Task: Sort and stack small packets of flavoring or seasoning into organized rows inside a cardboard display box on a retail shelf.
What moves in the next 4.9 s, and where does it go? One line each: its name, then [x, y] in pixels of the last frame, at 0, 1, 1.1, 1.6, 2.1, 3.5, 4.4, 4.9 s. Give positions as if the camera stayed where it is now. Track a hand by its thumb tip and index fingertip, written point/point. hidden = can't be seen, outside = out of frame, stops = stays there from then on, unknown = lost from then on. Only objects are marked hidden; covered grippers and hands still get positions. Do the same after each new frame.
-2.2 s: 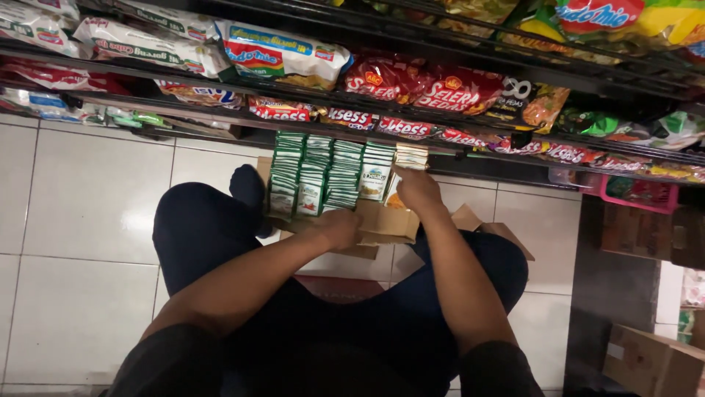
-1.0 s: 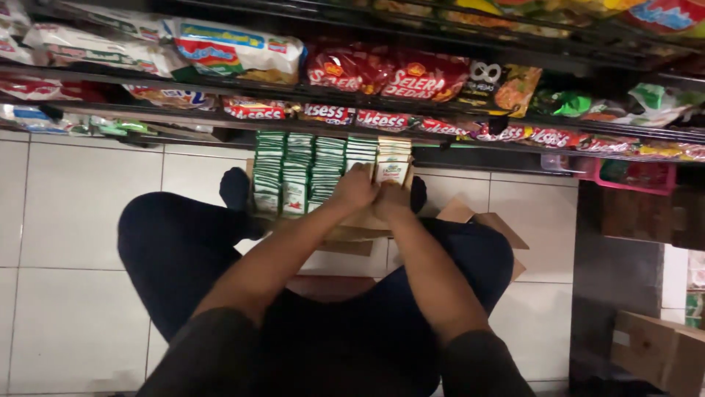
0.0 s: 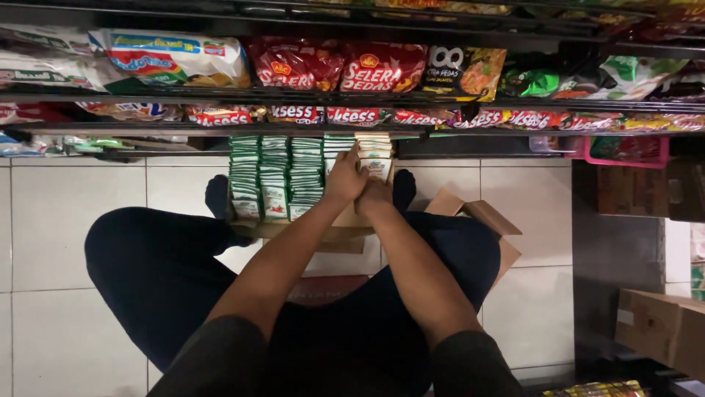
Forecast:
green and white Desaku sachet: hidden hidden hidden hidden hidden [503, 230] [345, 180] [338, 187]
green and white Desaku sachet: hidden hidden hidden hidden hidden [507, 199] [270, 163] [292, 170]
left hand: [365, 168]/[356, 141] [499, 235]/[497, 217] [507, 247]/[498, 227] [513, 244]/[496, 230] [517, 240]/[502, 228] [471, 232]/[474, 200] [275, 175]/[280, 171] [294, 183]/[297, 180]
right hand: [360, 202]/[361, 180] [488, 227]/[482, 221] [471, 247]/[469, 245] [438, 246]/[450, 246] [448, 240]/[447, 243] [512, 233]/[511, 219] [351, 176]/[351, 172] [344, 180]/[343, 179]

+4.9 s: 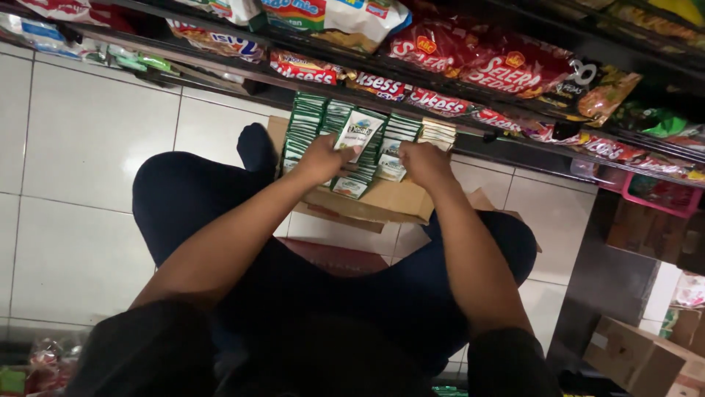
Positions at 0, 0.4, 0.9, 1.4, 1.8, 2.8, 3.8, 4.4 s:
green and white Desaku sachet: [357, 135] [357, 135] [358, 135] [360, 136] [362, 138] [363, 141] [386, 162] [392, 164]
left hand: [359, 148]/[357, 146] [359, 148]/[357, 146] [361, 149]/[359, 147] [363, 150]/[361, 147] [364, 151]/[362, 150] [365, 154]/[362, 153] [377, 180]/[375, 173] [365, 214]/[358, 208]
right hand: [403, 157]/[402, 156] [405, 152]/[404, 152] [401, 153]/[402, 148] [392, 182]/[389, 177] [384, 188]/[388, 181] [379, 176]/[384, 167] [394, 160]/[397, 146] [397, 165]/[393, 155]

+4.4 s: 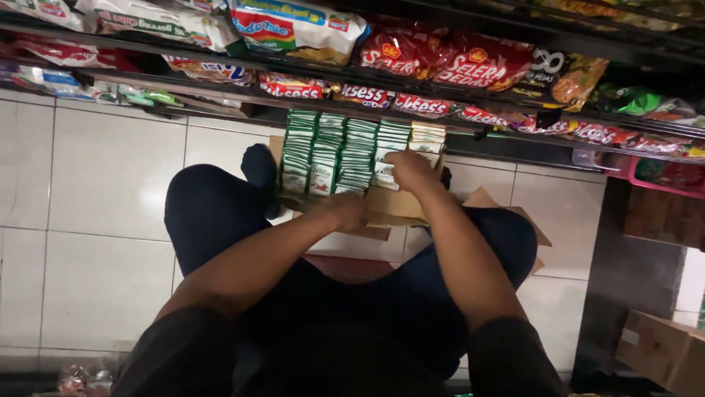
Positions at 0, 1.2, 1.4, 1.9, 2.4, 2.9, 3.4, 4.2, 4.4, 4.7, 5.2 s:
left hand: [363, 222]/[356, 217] [362, 227]/[358, 219] [360, 227]/[361, 221] [359, 226]/[351, 218] [360, 221]/[350, 218] [362, 222]/[354, 217] [360, 223]/[352, 216] [422, 225]/[432, 219] [509, 219]/[517, 213] [547, 232]/[534, 219] [548, 214]/[532, 204]
right hand: [390, 172]/[386, 163] [388, 187]/[385, 181] [384, 191]/[384, 184] [376, 196]/[375, 185] [370, 198]/[373, 186] [371, 198]/[375, 181] [371, 196]/[375, 182] [529, 223]/[516, 209] [520, 234]/[504, 222] [490, 216]/[483, 220] [472, 224]/[477, 221]

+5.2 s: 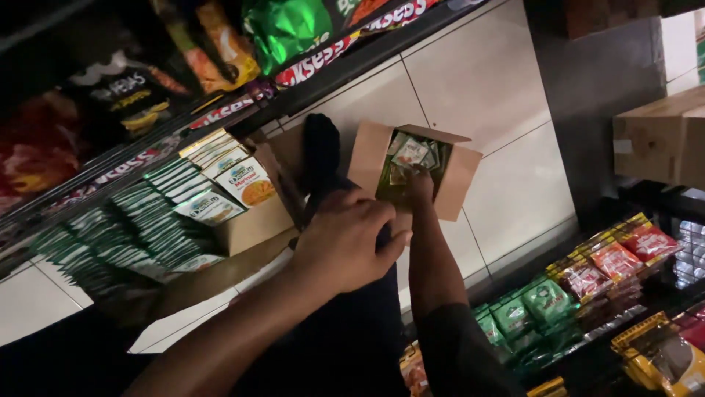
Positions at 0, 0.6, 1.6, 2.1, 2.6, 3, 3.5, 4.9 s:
green and white Desaku sachet: hidden hidden outside [109, 331] [191, 281] [207, 272] [194, 276] [178, 291]
green and white Desaku sachet: hidden hidden [60, 308] [107, 278] [94, 274] [100, 271] [102, 272] [148, 282]
left hand: [405, 237]/[383, 227] [408, 229]/[385, 223] [49, 358]/[102, 297] [112, 314]/[129, 286] [100, 294]/[106, 274] [107, 291]/[115, 270] [106, 293]/[115, 271] [142, 303]/[149, 288]
right hand: [405, 172]/[411, 164] [422, 167]/[424, 165] [99, 375]/[105, 346] [149, 282]/[150, 250] [224, 257]/[214, 241] [233, 253]/[225, 243] [219, 248]/[216, 238] [196, 245]/[200, 232]

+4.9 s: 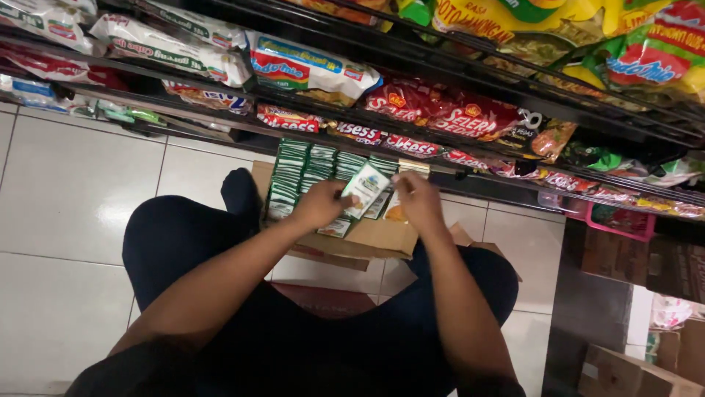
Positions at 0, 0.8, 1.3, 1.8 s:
green and white Desaku sachet: [365, 190] [377, 205] stops
left hand: [357, 198]/[354, 195] [353, 212]/[350, 195] stops
right hand: [393, 189]/[392, 185] [384, 206]/[382, 195] [380, 209]/[368, 204] [382, 207]/[373, 198]

